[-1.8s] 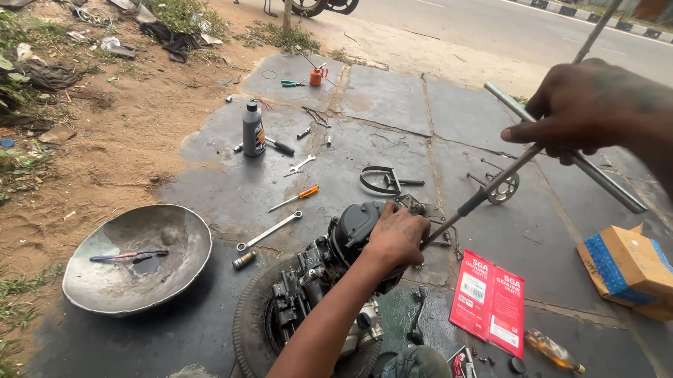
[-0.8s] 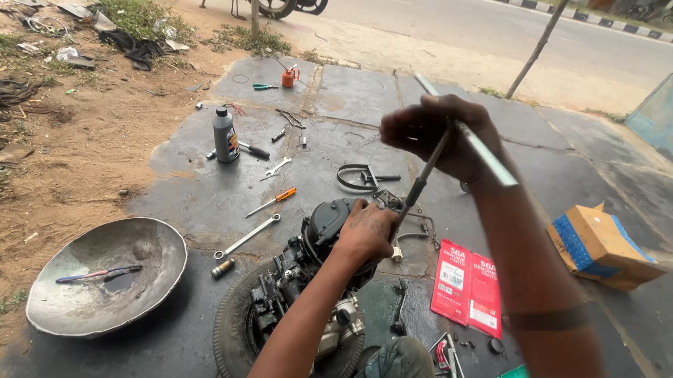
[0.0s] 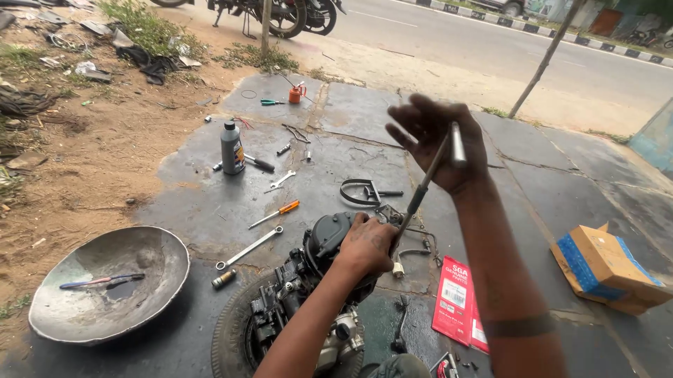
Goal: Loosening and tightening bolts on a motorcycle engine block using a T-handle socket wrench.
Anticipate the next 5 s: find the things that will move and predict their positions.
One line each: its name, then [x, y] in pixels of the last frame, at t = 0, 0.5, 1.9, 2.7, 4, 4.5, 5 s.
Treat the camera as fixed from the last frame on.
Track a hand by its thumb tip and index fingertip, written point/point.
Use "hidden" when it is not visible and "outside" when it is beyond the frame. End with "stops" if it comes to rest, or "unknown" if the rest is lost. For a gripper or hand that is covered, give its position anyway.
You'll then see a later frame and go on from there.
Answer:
T-handle socket wrench: [430, 173] [451, 183] [428, 183] [420, 183] [418, 178] [412, 203] [415, 180]
right hand: [424, 122]/[413, 131] [447, 137]/[481, 156] [459, 111]/[452, 110] [418, 106]/[425, 141] [453, 111]/[435, 119] [449, 116]/[465, 129] [436, 109]/[428, 137]

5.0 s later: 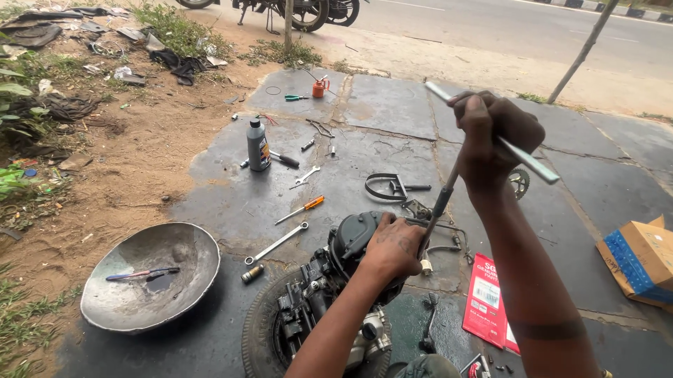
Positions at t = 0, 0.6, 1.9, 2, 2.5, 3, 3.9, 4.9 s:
T-handle socket wrench: [453, 176] [455, 178] [442, 139] [440, 138] [433, 144] [415, 151] [423, 126] [434, 133]
left hand: [415, 263]/[419, 250] [415, 264]/[421, 246] [401, 210]/[387, 204] [400, 206]/[386, 202] stops
right hand: [478, 97]/[468, 128] [431, 132]/[445, 98] [427, 44]/[445, 79] [424, 50]/[441, 84] [429, 60]/[444, 92] [376, 103]/[402, 110] [431, 56]/[414, 79] [438, 80]/[438, 98]

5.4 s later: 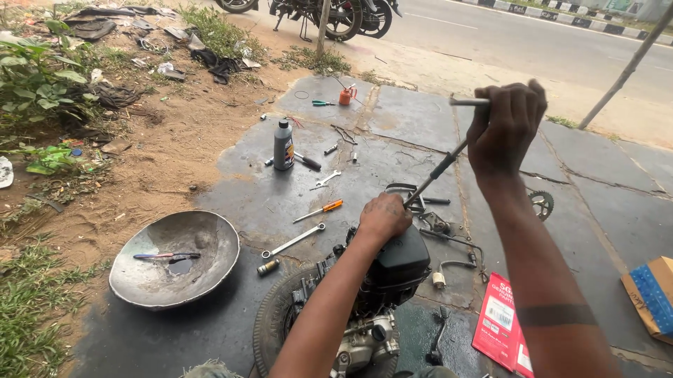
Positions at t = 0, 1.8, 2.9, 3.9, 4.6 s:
T-handle socket wrench: [455, 152] [446, 150] [435, 140] [442, 137] [436, 145]
right hand: [477, 88]/[484, 93] [487, 84]/[484, 85] [440, 100]/[449, 107] [428, 89]/[435, 94] [439, 100]/[447, 120]

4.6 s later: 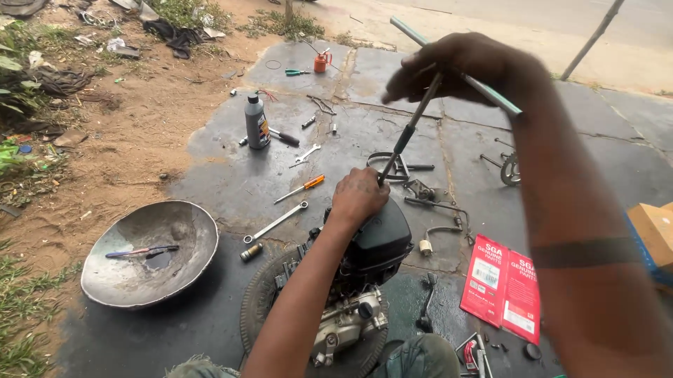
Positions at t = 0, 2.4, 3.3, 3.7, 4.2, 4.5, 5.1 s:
T-handle socket wrench: [416, 117] hidden [405, 112] [422, 116] [422, 115] [411, 101] [408, 107]

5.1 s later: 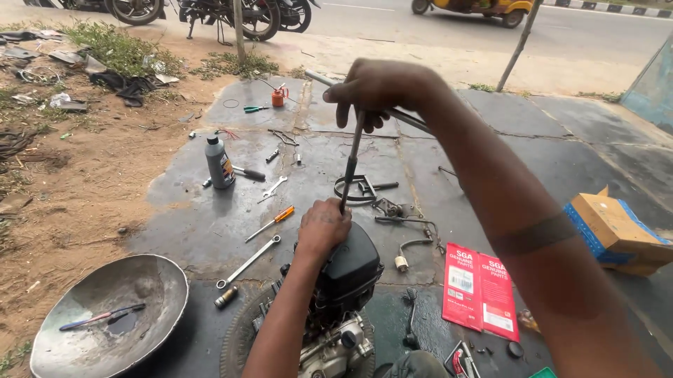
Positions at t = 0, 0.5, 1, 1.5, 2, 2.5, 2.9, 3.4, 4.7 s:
T-handle socket wrench: [355, 145] [349, 142] [370, 140] [355, 152] [346, 143] [357, 147] [350, 142] hidden hidden
left hand: [349, 211]/[340, 211] [345, 210]/[337, 211] [345, 211]/[338, 210] [343, 215]/[334, 214] [347, 213]/[337, 214] [346, 215]/[337, 216] [343, 202]/[331, 200] [412, 98]/[352, 68] [343, 104]/[344, 92]
right hand: [334, 96]/[352, 117] [379, 65]/[367, 77] [350, 86]/[379, 94] [359, 71]/[356, 80] [363, 67]/[355, 60] [347, 66]/[345, 70] [324, 68]/[349, 97] [345, 95]/[355, 91] [367, 89]/[378, 96]

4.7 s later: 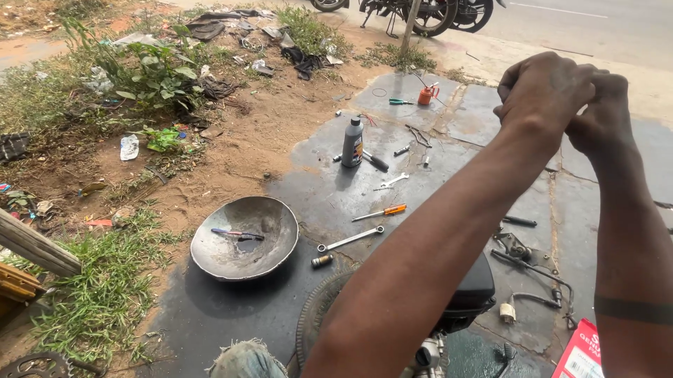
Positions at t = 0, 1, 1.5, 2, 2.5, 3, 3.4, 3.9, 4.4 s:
T-handle socket wrench: hidden [515, 161] [522, 157] [525, 150] [577, 209] [575, 211] [568, 200] [549, 195] [561, 202]
right hand: [541, 97]/[552, 106] [544, 111]/[562, 107] [549, 119]/[572, 105] [568, 99]/[582, 92] [618, 143]/[635, 167] [590, 151]/[617, 170] [624, 116]/[580, 148] [580, 102]/[551, 134] [645, 116]/[577, 155]

